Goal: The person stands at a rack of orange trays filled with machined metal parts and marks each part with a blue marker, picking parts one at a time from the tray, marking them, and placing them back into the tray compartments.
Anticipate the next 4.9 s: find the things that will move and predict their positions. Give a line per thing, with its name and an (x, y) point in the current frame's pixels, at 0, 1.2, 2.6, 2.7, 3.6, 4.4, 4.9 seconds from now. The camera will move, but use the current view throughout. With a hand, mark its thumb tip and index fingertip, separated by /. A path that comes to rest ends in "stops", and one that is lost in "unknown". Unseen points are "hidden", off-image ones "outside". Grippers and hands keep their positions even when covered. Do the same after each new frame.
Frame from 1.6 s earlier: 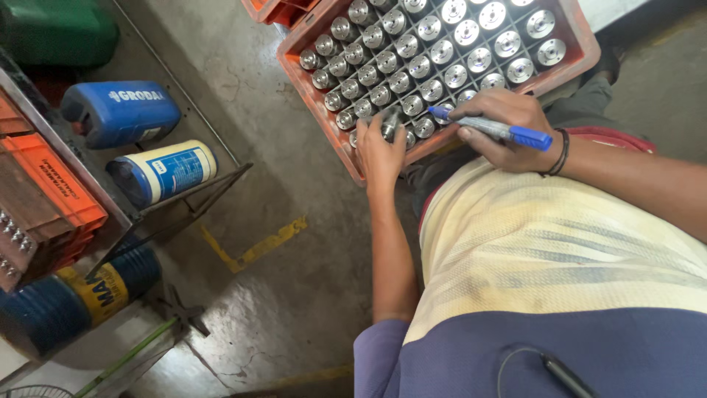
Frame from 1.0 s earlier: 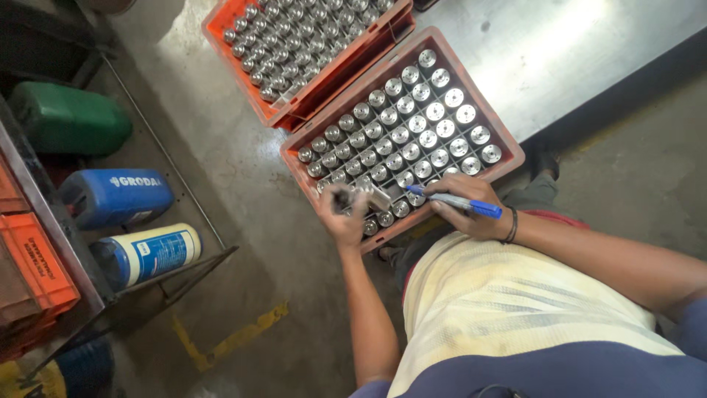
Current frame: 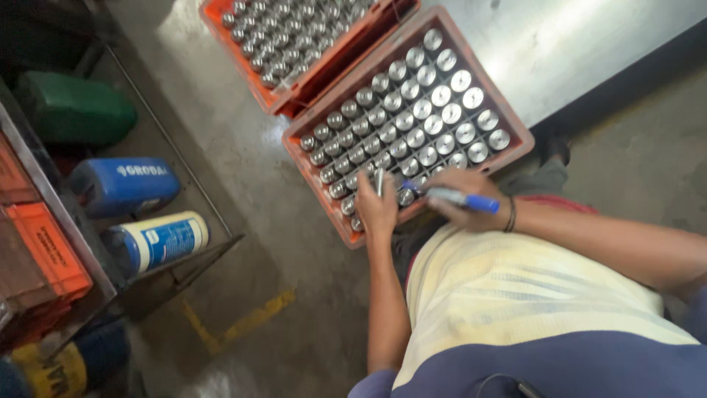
blue marker: (451, 196) (475, 174) (462, 207) (473, 195) (457, 217) (480, 193) (476, 198)
machined metal cylinder: hidden (372, 177) (397, 176) (398, 175) hidden hidden hidden
left hand: (388, 177)/(376, 172) (386, 167)/(380, 164) (403, 167)/(397, 155) (409, 174)/(389, 160) (387, 154)/(410, 151) (423, 180)/(409, 167) (384, 155)/(388, 152)
right hand: (433, 201)/(425, 191) (452, 174)/(447, 163) (442, 209)/(437, 198) (451, 194)/(446, 183) (440, 218)/(432, 207) (456, 191)/(454, 178) (452, 196)/(450, 186)

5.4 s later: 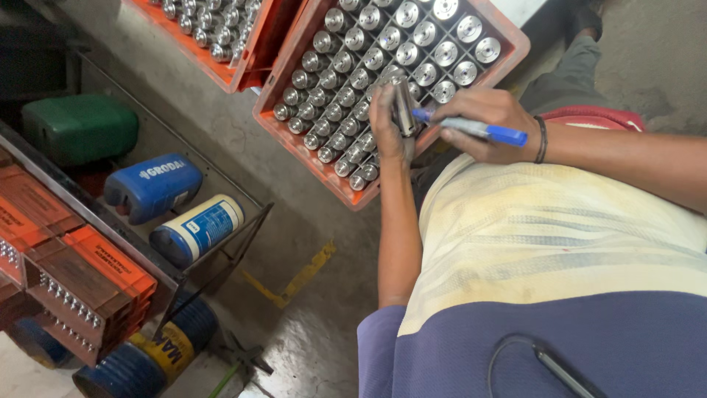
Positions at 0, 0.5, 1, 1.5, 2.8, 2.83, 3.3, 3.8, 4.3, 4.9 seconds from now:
blue marker: (471, 127) (489, 115) (485, 110) (464, 149) (470, 116) (465, 122) (453, 134) (452, 127) (450, 117) (448, 122)
machined metal cylinder: hidden hidden (397, 127) (403, 109) hidden hidden hidden hidden hidden hidden
machined metal cylinder: hidden hidden hidden hidden (374, 147) (370, 143) (386, 123) (383, 127) hidden hidden
left hand: (386, 87)/(398, 76) (391, 95)/(403, 93) (413, 126)/(390, 125) (373, 94)/(402, 80) (365, 145)/(360, 132) (358, 141)/(358, 126) (358, 114)/(381, 100) (381, 125)/(377, 120) (397, 147)/(373, 141) (340, 140)/(348, 126)
right hand: (442, 134)/(437, 121) (460, 120)/(454, 104) (456, 117)/(450, 101) (446, 156)/(435, 145) (443, 123)/(435, 113) (440, 134)/(432, 122) (428, 146)/(420, 136) (428, 137)/(420, 127) (428, 127)/(418, 117) (426, 133)/(416, 124)

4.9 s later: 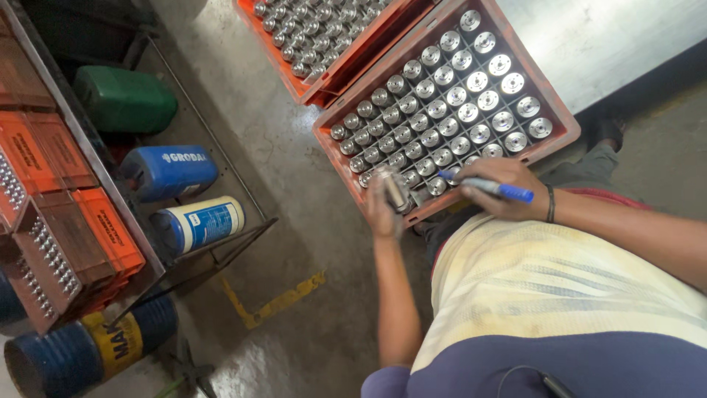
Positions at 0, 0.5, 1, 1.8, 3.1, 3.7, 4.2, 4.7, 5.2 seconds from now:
blue marker: (486, 186) (478, 200) (480, 198) (491, 180) (478, 196) (483, 193) stops
machined metal cylinder: (392, 190) (419, 185) (409, 186) hidden hidden hidden hidden hidden hidden
machined metal cylinder: hidden hidden hidden (394, 205) (412, 181) (409, 184) (410, 189) stops
left hand: (377, 179)/(386, 168) (407, 167)/(416, 159) (424, 186)/(413, 177) (393, 209)/(371, 197) (394, 175)/(406, 164) (394, 177)/(401, 168) (403, 175)/(404, 168) (413, 179)/(403, 169) (409, 176)/(405, 169)
right hand: (464, 191)/(458, 181) (458, 206)/(452, 196) (460, 204)/(453, 193) (470, 186)/(463, 174) (460, 201)/(450, 191) (463, 198)/(454, 188) stops

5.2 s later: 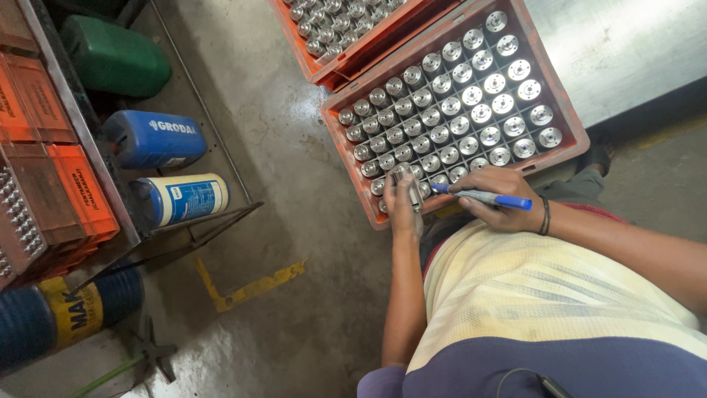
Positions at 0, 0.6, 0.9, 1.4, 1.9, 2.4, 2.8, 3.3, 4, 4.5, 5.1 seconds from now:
blue marker: (482, 196) (476, 205) (475, 213) (472, 219) (476, 202) (481, 193) (482, 189) (481, 186) (464, 219) (471, 192) (501, 156)
machined metal cylinder: (409, 188) (409, 185) (411, 184) (412, 192) (394, 201) (387, 206) (387, 206) (387, 206) hidden hidden hidden
machined metal cylinder: hidden hidden hidden hidden hidden hidden hidden (356, 181) (407, 191) (369, 182) hidden
left hand: (407, 175)/(404, 167) (385, 175)/(398, 160) (379, 175)/(404, 158) (406, 177)/(406, 170) (387, 191)/(385, 189) (371, 196)/(362, 188) (376, 178)/(354, 161) (358, 185)/(344, 173) (403, 175)/(402, 170) (381, 187)/(362, 174) (376, 191)/(352, 185)
right hand: (463, 200)/(455, 189) (459, 212)/(447, 200) (459, 217)/(447, 208) (456, 225)/(444, 214) (459, 207)/(448, 195) (465, 197)/(454, 185) (466, 192)/(455, 181) (464, 191)/(454, 180) (449, 224)/(435, 211) (455, 197)/(446, 183) (490, 162)/(487, 139)

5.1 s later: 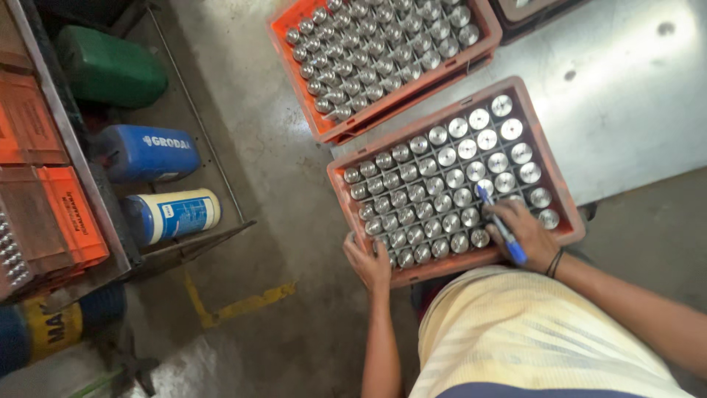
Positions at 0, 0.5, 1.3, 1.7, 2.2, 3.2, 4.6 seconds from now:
blue marker: (500, 227) (509, 263) (524, 239) (517, 230) (522, 240) (472, 292) (470, 292)
orange tray of metal parts: (453, 186) (441, 177) (432, 187) (433, 204) (452, 219) stops
machined metal cylinder: hidden hidden hidden hidden (391, 235) (417, 248) hidden
left hand: (376, 241)/(352, 233) (373, 250)/(354, 247) (388, 257)/(356, 247) (387, 254)/(360, 242) (400, 242)/(381, 228) (402, 236)/(410, 226) (385, 217)/(408, 212)
right hand: (490, 230)/(488, 208) (505, 278)/(492, 254) (510, 246)/(514, 222) (503, 234)/(508, 212) (505, 233)/(506, 220) (455, 297)/(447, 284) (457, 293)/(451, 280)

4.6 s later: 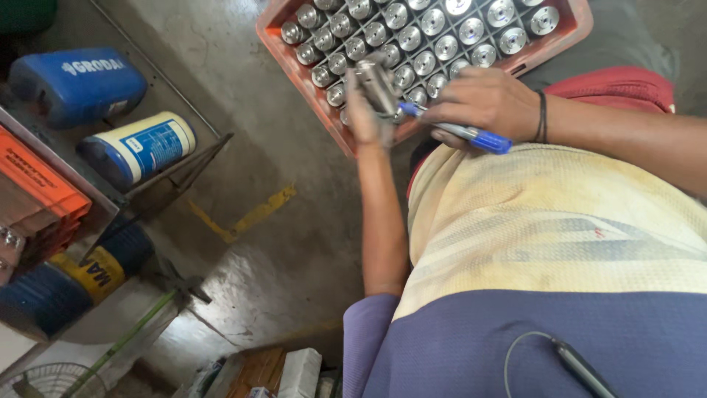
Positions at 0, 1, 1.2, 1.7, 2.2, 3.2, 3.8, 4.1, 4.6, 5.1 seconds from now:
blue marker: (455, 127) (478, 96) (479, 94) (489, 81) (465, 116) (487, 84) (469, 104) (472, 111) (491, 82) (498, 101)
machined metal cylinder: hidden hidden (369, 73) (375, 65) (406, 63) hidden hidden hidden hidden hidden
left hand: (348, 68)/(375, 54) (390, 80)/(361, 56) (390, 74)/(356, 56) (389, 64)/(362, 56) (385, 35)/(408, 38) (408, 53)/(380, 45) (385, 36)/(414, 24) (402, 43)/(400, 34) (411, 56)/(381, 35) (363, 32)/(390, 19)
right hand: (441, 132)/(433, 119) (456, 102)/(449, 88) (456, 101)/(450, 86) (466, 86)/(459, 71) (445, 120)/(437, 106) (465, 89)/(458, 73) (450, 107)/(445, 93) (451, 116)/(445, 101) (468, 85)/(464, 68) (474, 102)/(471, 86)

